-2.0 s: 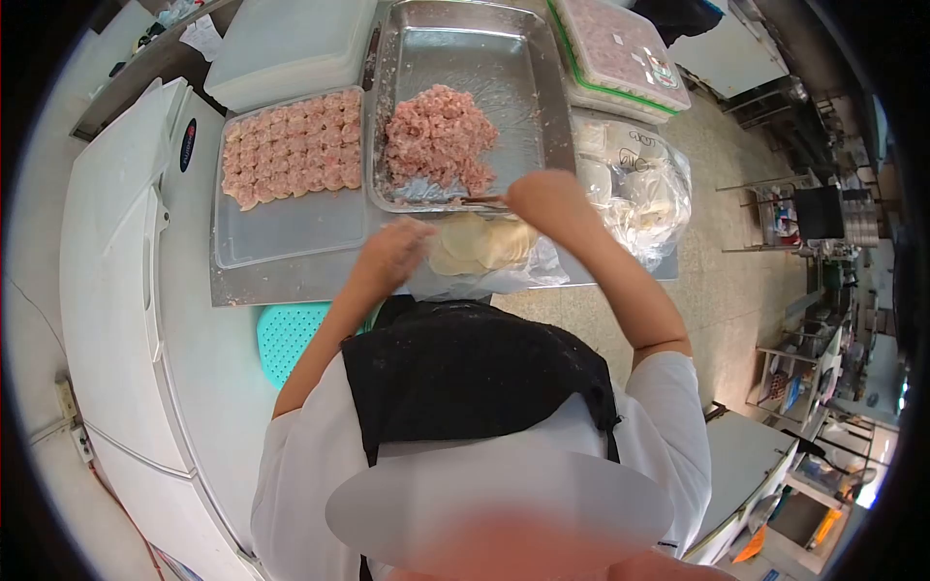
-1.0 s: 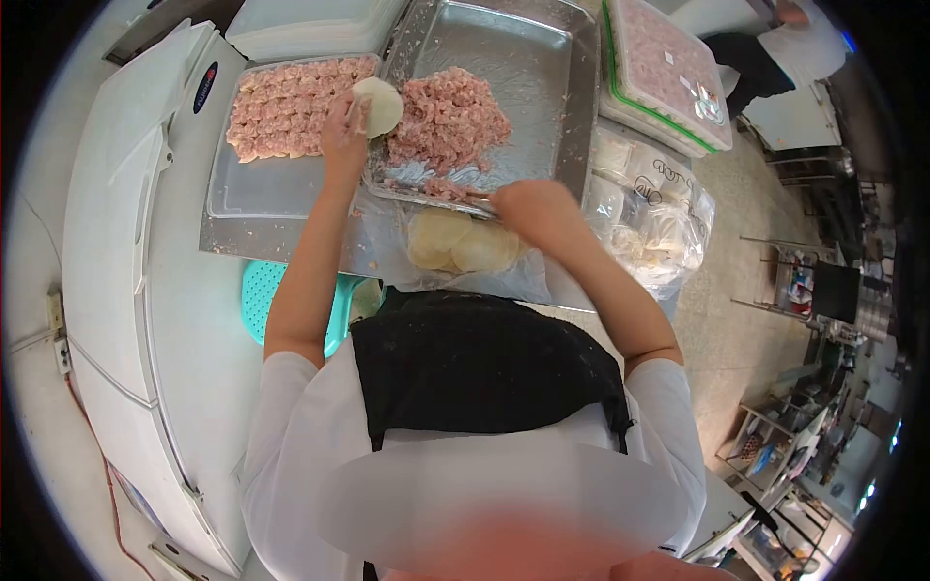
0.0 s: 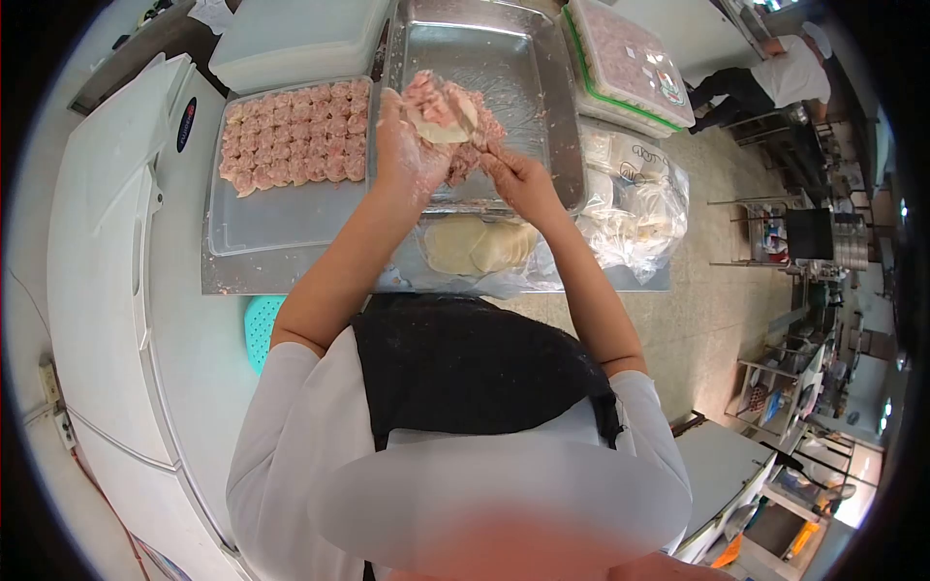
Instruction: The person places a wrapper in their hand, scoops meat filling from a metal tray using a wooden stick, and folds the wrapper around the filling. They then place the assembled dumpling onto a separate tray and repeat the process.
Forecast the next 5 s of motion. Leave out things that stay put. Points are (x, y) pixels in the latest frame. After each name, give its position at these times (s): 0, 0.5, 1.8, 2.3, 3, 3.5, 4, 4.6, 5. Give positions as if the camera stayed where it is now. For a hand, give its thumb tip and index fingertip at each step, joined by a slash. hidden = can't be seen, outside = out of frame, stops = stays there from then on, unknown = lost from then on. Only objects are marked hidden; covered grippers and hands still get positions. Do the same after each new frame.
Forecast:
wooden stick: (477, 139) (497, 134) (534, 141) (451, 152) (452, 184) (436, 191) (435, 197) (440, 204) (480, 188)
dumpling wrapper: (440, 116) (437, 129) (453, 139) (383, 158) (214, 199) (222, 189) stops
left hand: (397, 92)/(427, 80) (403, 96)/(441, 93) (490, 150)/(479, 113) (407, 185)/(396, 141) (215, 214)/(201, 190) (221, 199)/(210, 174) (218, 208)/(209, 186) (231, 200)/(216, 166) (238, 199)/(224, 169)
right hand: (494, 153)/(483, 148) (548, 170)/(545, 156) (571, 155)/(560, 143) (497, 178)/(492, 152) (477, 232)/(471, 220) (454, 233)/(449, 222) (456, 240)/(452, 230) (459, 252)/(457, 238) (508, 219)/(515, 215)

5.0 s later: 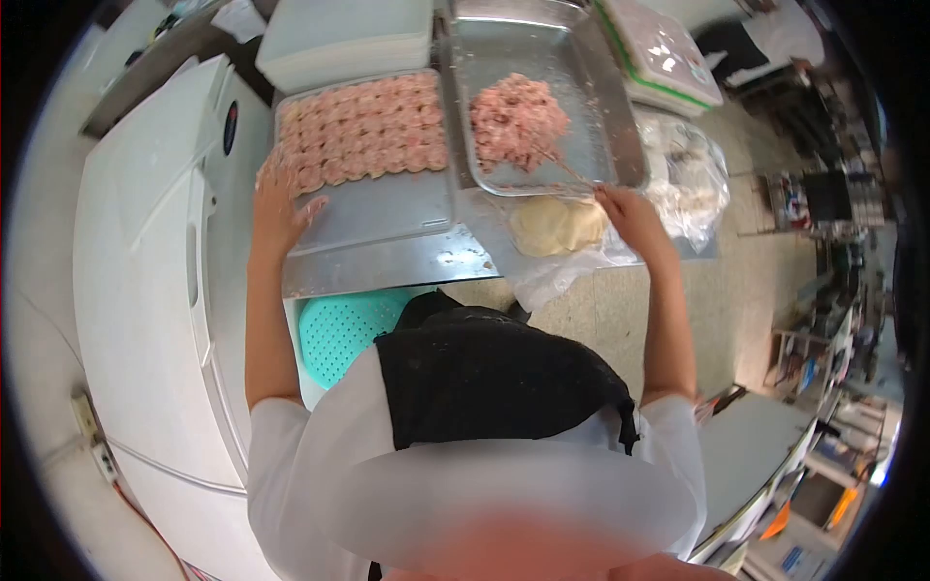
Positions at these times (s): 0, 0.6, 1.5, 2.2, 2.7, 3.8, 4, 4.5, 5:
wooden stick: (568, 170) (604, 135) hidden (574, 181) (549, 176) (585, 129) (617, 111) (583, 120) (613, 121)
dumpling wrapper: hidden hidden (541, 204) (482, 127) (468, 122) (522, 116) (552, 105) (538, 128) (558, 133)
left hand: (317, 192)/(303, 159) (558, 245)/(563, 229) (535, 199)/(529, 193) (468, 114)/(470, 109) (458, 109)/(457, 99) (487, 97)/(506, 88) (569, 90)/(535, 76) (566, 144)/(555, 132) (586, 146)/(559, 121)
right hand: (599, 197)/(600, 194) (633, 143)/(636, 148) (624, 145)/(624, 146) (605, 189)/(606, 193) (571, 181)/(564, 185) (622, 145)/(610, 130) (648, 120)/(628, 111) (618, 129)/(601, 119) (647, 135)/(629, 126)

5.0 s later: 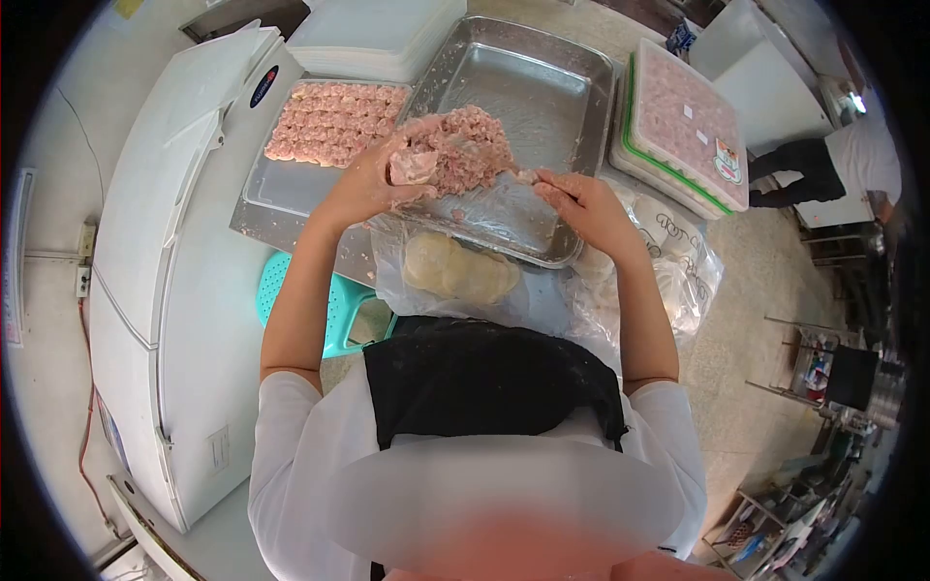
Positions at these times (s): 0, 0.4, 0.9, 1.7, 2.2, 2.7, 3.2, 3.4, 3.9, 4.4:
wooden stick: (503, 167) (424, 195) (393, 204) (506, 311) (490, 258) (472, 199) (488, 215) (469, 222) (490, 206) (434, 208)
dumpling wrapper: (413, 164) (388, 181) (301, 175) (361, 184) stops
dumpling wrapper: hidden hidden hidden hidden hidden hidden hidden hidden (428, 257) (394, 234)
left hand: (430, 182)/(426, 153) (399, 204)/(400, 177) (303, 206)/(312, 175) (354, 194)/(353, 166) (348, 180)/(351, 154) (361, 230)/(359, 229) (403, 192)/(409, 178) (392, 209)/(395, 192) (424, 257)/(429, 241) (388, 229)/(395, 219)
right hand: (542, 192)/(533, 179) (466, 218)/(470, 196) (412, 245)/(421, 218) (487, 362)/(495, 346) (488, 317)/(493, 302) (494, 214)/(504, 211) (523, 218)/(528, 221) (497, 233)/(500, 235) (523, 219)/(528, 225) (451, 213)/(458, 230)

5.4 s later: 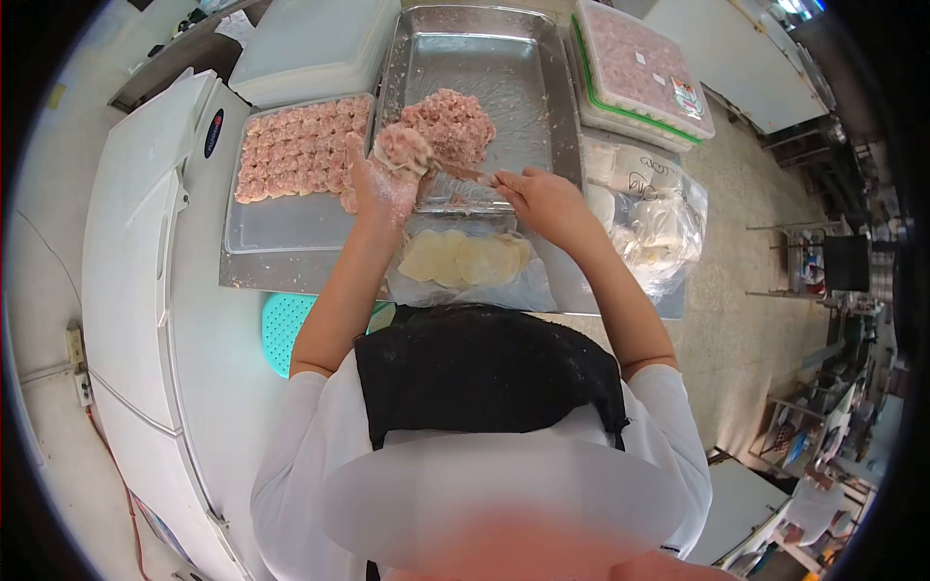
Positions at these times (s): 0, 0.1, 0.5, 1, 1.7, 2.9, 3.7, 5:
wooden stick: (464, 173) (460, 156) (481, 158) (454, 185) (466, 158) (301, 210) (479, 205) (486, 201)
dumpling wrapper: (403, 150) (412, 151) (407, 146) (380, 169) (427, 171) (271, 208) (336, 199) (332, 202)
left hand: (347, 139)/(399, 131) (348, 143)/(405, 118) (363, 131)/(402, 120) (395, 186)/(369, 137) (446, 180)/(437, 150) (289, 232)/(287, 194) (342, 213)/(331, 180) (476, 262)/(482, 247)
right hand: (502, 191)/(506, 179) (503, 184)/(499, 165) (527, 168)/(521, 156) (498, 180)/(501, 189) (517, 169)/(503, 153) (346, 239)/(350, 215) (504, 246)/(502, 235) (524, 205)/(531, 207)

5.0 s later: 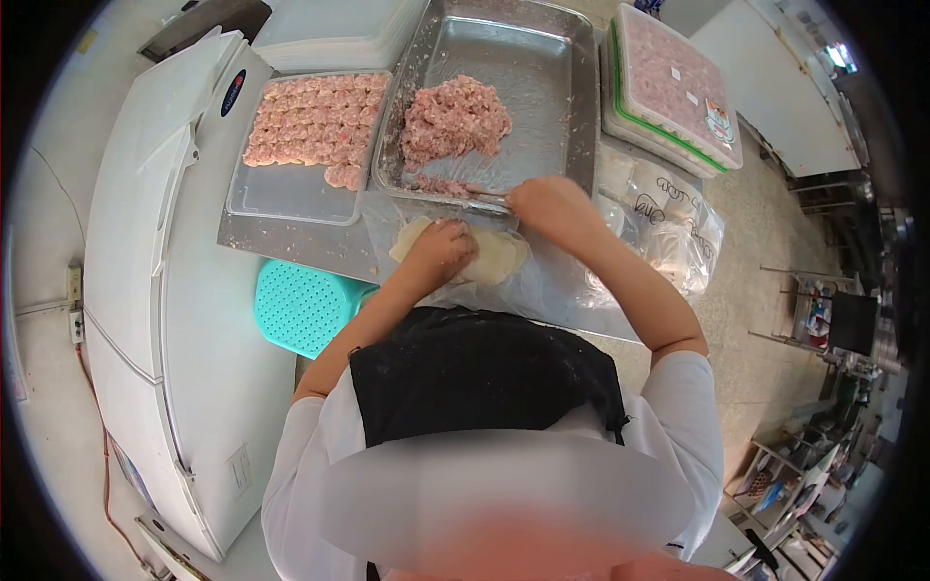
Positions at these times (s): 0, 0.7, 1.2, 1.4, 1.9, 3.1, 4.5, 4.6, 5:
wooden stick: (487, 196) (501, 188) (444, 189) (439, 186) (439, 148) (463, 195) (431, 155) (425, 143) (381, 168)
dumpling wrapper: hidden (435, 238) (345, 187) (329, 179) (391, 125) (355, 149) (388, 151) (367, 150) (274, 162)
left hand: (468, 258)/(477, 244) (416, 241)/(416, 234) (332, 180)/(338, 172) (310, 170)/(321, 156) (343, 109)/(384, 101) (370, 164)/(362, 120) (407, 179)/(401, 140) (384, 178)/(376, 133) (284, 185)/(281, 146)
right hand: (525, 206)/(533, 210) (538, 189)/(556, 195) (464, 190)/(478, 197) (459, 189)/(472, 194) (468, 174)/(466, 163) (500, 199)/(509, 204) (485, 182)/(484, 160) (475, 172)/(477, 148) (396, 207)/(408, 179)

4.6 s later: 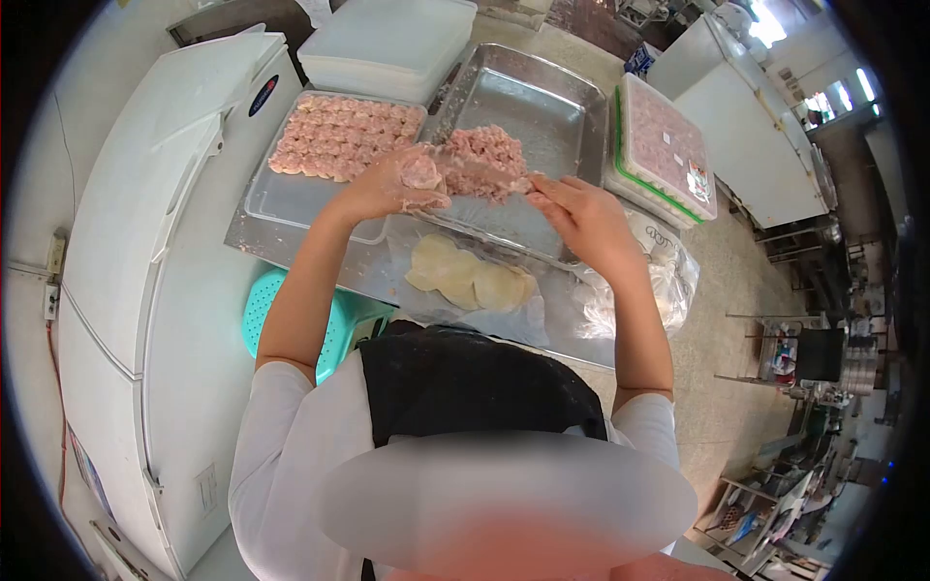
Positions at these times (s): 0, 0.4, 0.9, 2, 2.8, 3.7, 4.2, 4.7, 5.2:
wooden stick: (493, 174) (433, 192) (469, 212) (488, 223) (494, 195) (511, 167) (510, 185) (547, 180) (510, 187)
dumpling wrapper: (421, 173) (322, 166) (347, 192) stops
dumpling wrapper: hidden hidden hidden (444, 255) (424, 171) (450, 141) (478, 176) (467, 169) (450, 180)
left hand: (437, 201)/(429, 160) (333, 190)/(331, 154) (350, 207)/(339, 174) (438, 263)/(437, 258) (403, 158)/(413, 150) (421, 115)/(455, 121) (497, 191)/(487, 165) (489, 189)/(484, 150) (473, 208)/(464, 175)
right hand: (534, 204)/(533, 186) (444, 228)/(456, 206) (472, 239)/(486, 228) (508, 221)/(513, 236) (512, 210)/(504, 227) (538, 191)/(534, 178) (555, 205)/(548, 188) (579, 202)/(573, 191) (568, 212)/(565, 192)

